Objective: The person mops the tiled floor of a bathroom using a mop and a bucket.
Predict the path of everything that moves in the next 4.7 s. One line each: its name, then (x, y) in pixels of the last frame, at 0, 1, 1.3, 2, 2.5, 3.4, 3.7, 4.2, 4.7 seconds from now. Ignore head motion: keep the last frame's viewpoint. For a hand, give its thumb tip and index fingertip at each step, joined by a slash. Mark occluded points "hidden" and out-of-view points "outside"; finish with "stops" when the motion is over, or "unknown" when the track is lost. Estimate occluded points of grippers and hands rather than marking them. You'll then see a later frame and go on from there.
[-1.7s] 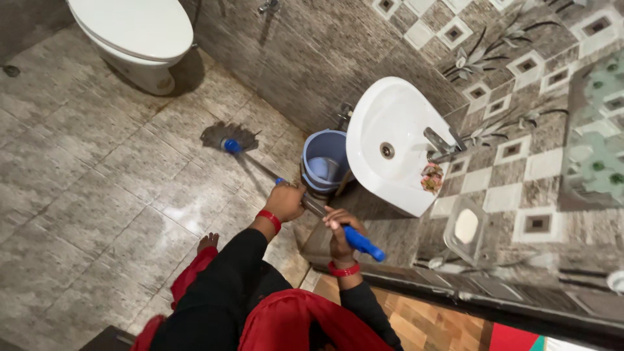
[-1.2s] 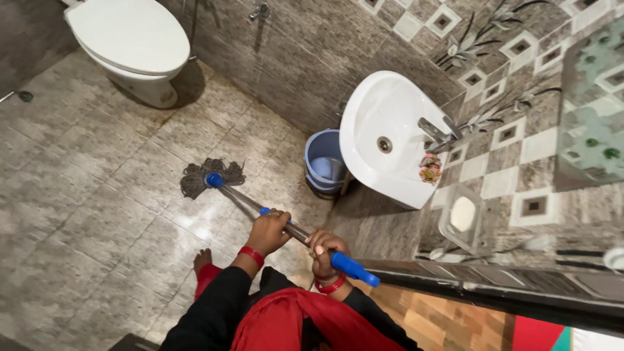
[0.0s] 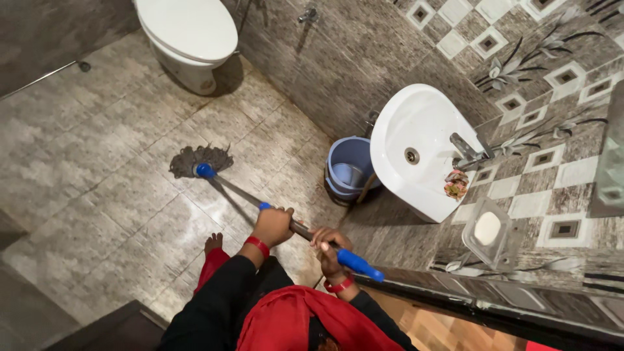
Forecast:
string mop with blue and steel handle: (264, 207) (177, 159) (187, 172) (208, 228) (160, 194) (181, 241) (167, 243) (117, 211) (129, 213)
left hand: (296, 223)/(287, 218) (216, 177)/(206, 171) (226, 185)/(216, 180) (250, 227)/(241, 227) (203, 200)/(197, 196) (233, 227)/(220, 233) (217, 228)/(206, 233) (171, 201)/(162, 205) (179, 208)/(167, 207)
right hand: (324, 244)/(321, 247) (207, 194)/(210, 196) (218, 206)/(222, 207) (269, 251)/(270, 251) (206, 215)/(208, 219) (242, 250)/(243, 254) (221, 258)/(226, 259) (165, 222)/(170, 224) (179, 235)/(183, 236)

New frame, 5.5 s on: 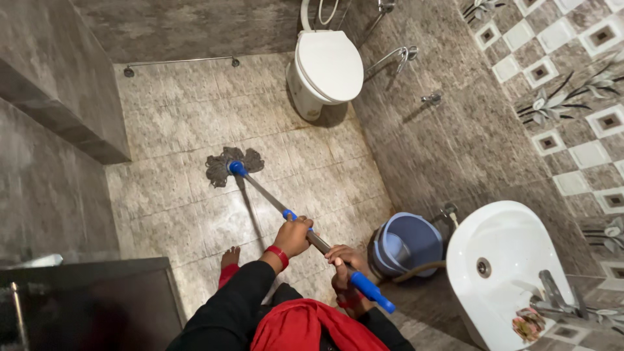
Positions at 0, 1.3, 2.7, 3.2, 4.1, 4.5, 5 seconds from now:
string mop with blue and steel handle: (289, 214) (299, 232) (300, 206) (321, 242) (306, 185) (324, 226) (332, 239)
left hand: (316, 233)/(309, 229) (318, 253)/(317, 243) (314, 232)/(315, 218) (337, 272)/(335, 261) (313, 214)/(316, 204) (333, 257)/(335, 250) (340, 273)/(341, 264)
right hand: (337, 259)/(335, 262) (339, 284)/(338, 287) (326, 257)/(326, 260) (359, 300)/(355, 302) (323, 231)/(323, 235) (357, 284)/(355, 287) (363, 303)/(360, 306)

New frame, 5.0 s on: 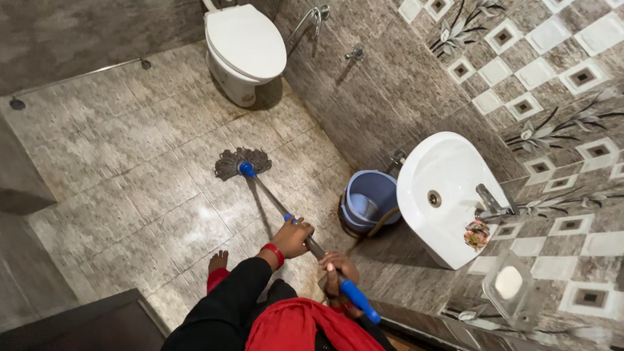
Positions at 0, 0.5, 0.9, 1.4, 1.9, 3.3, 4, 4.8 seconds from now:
string mop with blue and steel handle: (289, 217) (256, 184) (266, 193) (316, 229) (302, 203) (307, 222) (294, 194) (281, 227)
left hand: (309, 246)/(307, 238) (273, 214)/(275, 207) (287, 218)/(285, 214) (331, 256)/(331, 250) (317, 233)/(316, 226) (326, 249)/(320, 244) (317, 218)/(317, 213) (312, 242)/(302, 241)
right hand: (330, 266)/(329, 270) (278, 228)/(279, 232) (292, 237)/(292, 240) (362, 278)/(361, 282) (342, 250)/(341, 251) (350, 272)/(348, 276) (348, 224)/(345, 229) (334, 264)/(332, 266)

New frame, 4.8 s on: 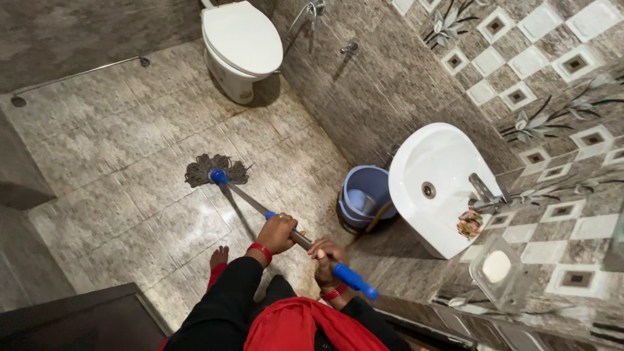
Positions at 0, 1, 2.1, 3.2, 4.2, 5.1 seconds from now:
string mop with blue and steel handle: (270, 215) (225, 170) (225, 177) (241, 209) (192, 168) (208, 223)
left hand: (301, 233)/(291, 231) (256, 192)/(246, 188) (258, 201)/(248, 196) (268, 225)/(266, 218) (227, 188)/(217, 182) (250, 232)/(236, 229)
right hand: (320, 252)/(319, 254) (250, 207)/(250, 211) (250, 216)/(250, 220) (282, 236)/(282, 241) (216, 200)/(218, 203) (248, 256)/(248, 259)

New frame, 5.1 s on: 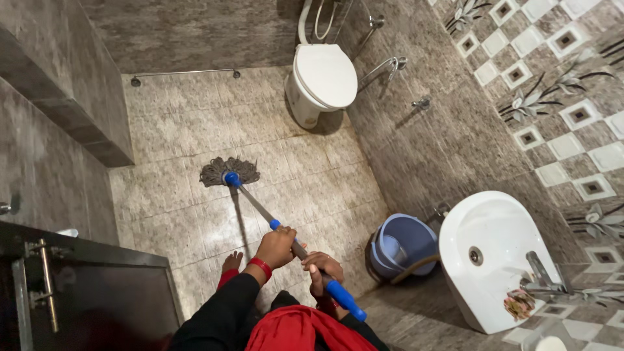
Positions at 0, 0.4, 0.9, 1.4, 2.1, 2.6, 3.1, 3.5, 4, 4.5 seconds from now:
string mop with blue and steel handle: (275, 224) (265, 187) (255, 179) (260, 225) (246, 187) (229, 179) (284, 217) (293, 217) (264, 181) (278, 198)
left hand: (304, 245)/(291, 238) (294, 209)/(283, 205) (281, 203)/(272, 196) (294, 241)/(281, 238) (277, 204)/(266, 201) (256, 201)/(245, 190) (309, 238)/(303, 230) (311, 241)/(313, 231) (282, 207)/(280, 198) (294, 224)/(294, 214)
right hand: (312, 265)/(310, 268) (302, 217)/(300, 219) (283, 217)/(282, 215) (308, 260)/(305, 259) (290, 214)/(288, 214) (264, 217)/(260, 214) (333, 255)/(329, 251) (339, 257)/(339, 253) (293, 220)/(290, 215) (312, 244)/(311, 238)

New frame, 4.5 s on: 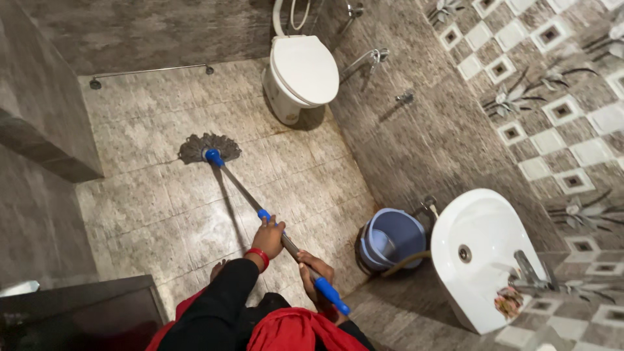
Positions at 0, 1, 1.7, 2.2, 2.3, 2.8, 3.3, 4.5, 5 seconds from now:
string mop with blue and steel handle: (263, 214) (275, 212) (277, 220) (295, 258) (297, 255) (282, 203) (280, 191) (323, 212) (311, 199)
left hand: (282, 237)/(282, 227) (288, 240)/(291, 231) (288, 244)/(291, 237) (310, 287)/(313, 276) (312, 284)/(314, 274) (295, 231)/(299, 216) (292, 226)/(293, 203) (327, 247)/(333, 232) (312, 234)/(317, 216)
right hand: (302, 264)/(301, 258) (310, 264)/(309, 258) (304, 277)/(305, 269) (335, 320)/(335, 314) (336, 317)/(336, 311) (310, 252)/(312, 245) (301, 235)/(303, 228) (342, 263)/(346, 257) (323, 247)/(327, 242)

